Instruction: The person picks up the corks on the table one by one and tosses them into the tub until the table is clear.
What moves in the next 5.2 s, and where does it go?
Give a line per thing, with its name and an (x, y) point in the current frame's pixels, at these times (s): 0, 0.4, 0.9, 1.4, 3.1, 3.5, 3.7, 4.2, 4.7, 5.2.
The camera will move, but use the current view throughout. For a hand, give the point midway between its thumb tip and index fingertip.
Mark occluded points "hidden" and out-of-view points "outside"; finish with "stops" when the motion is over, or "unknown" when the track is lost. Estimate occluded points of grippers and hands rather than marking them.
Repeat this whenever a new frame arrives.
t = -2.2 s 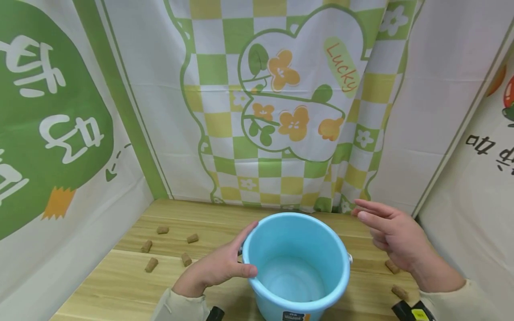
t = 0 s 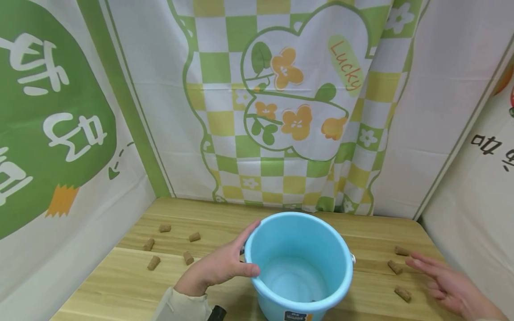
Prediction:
brown cork: (402, 293) (402, 293) (402, 293) (402, 293) hidden (401, 285) (402, 285) (407, 270) (406, 254) (397, 238)
right hand: (403, 256) (410, 268) (398, 274) (389, 281) unknown

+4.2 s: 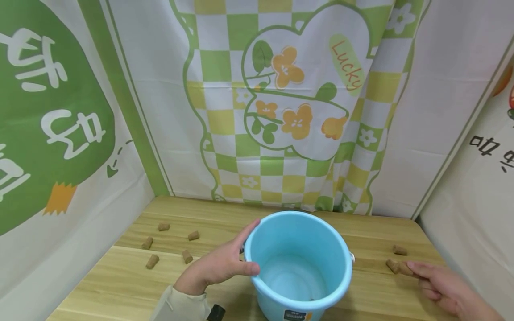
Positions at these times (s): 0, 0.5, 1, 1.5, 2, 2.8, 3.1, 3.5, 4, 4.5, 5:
brown cork: (406, 269) (405, 254) (397, 237) (372, 229) (353, 231) (333, 236) (325, 238) (322, 239) (322, 235) (321, 242) (309, 267)
right hand: (395, 262) (396, 246) (386, 230) (361, 222) (344, 225) (324, 234) (318, 238) (315, 239) (315, 236) (315, 228) (332, 215)

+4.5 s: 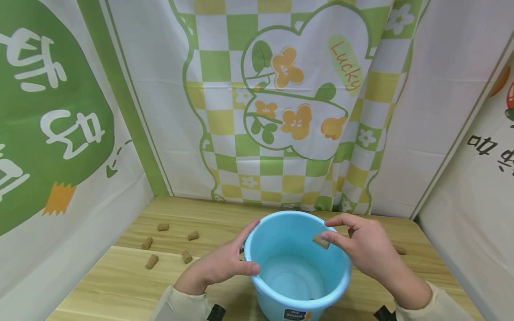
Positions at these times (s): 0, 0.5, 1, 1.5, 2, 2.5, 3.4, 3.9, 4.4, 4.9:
brown cork: (321, 242) (309, 267) (297, 293) stops
right hand: (314, 228) (332, 214) (352, 208) (364, 214) (380, 229) (387, 258) (380, 260) (377, 258) (380, 257) (386, 255)

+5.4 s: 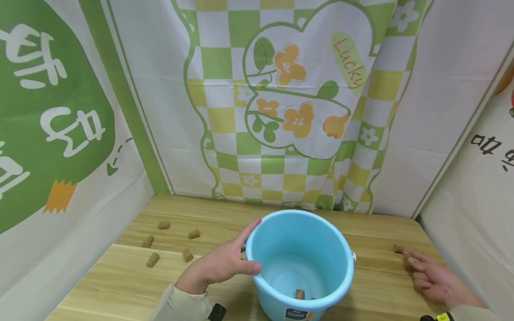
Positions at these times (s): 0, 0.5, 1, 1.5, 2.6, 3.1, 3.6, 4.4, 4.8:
brown cork: (408, 259) (415, 247) (405, 229) (391, 215) (352, 211) (343, 214) (333, 218) (325, 222) (300, 282)
right hand: (397, 251) (405, 238) (396, 220) (380, 210) (338, 211) (332, 214) (323, 219) (313, 224) (315, 219)

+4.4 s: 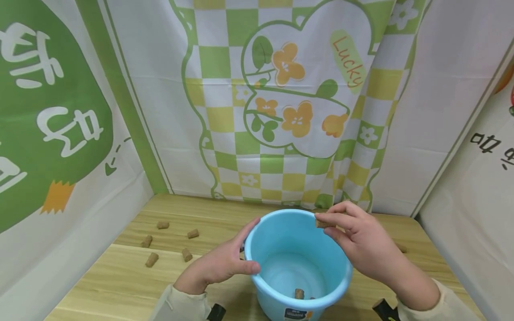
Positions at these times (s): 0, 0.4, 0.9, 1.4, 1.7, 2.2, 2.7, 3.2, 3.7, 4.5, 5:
brown cork: (323, 223) (297, 284) (294, 266) stops
right hand: (311, 223) (314, 219) (332, 209) (351, 198) (357, 197) (370, 196) (393, 210) (401, 239) (400, 248) (389, 247) (386, 247)

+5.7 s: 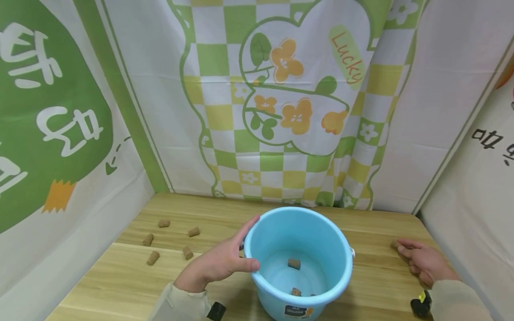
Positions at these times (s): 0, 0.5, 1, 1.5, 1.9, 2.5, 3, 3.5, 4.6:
brown cork: (395, 245) (396, 249) (392, 233) (376, 209) (352, 204) (336, 209) (327, 214) (317, 219) (307, 227)
right hand: (384, 243) (384, 244) (382, 229) (366, 206) (344, 201) (327, 206) (320, 214) (310, 220) (300, 226)

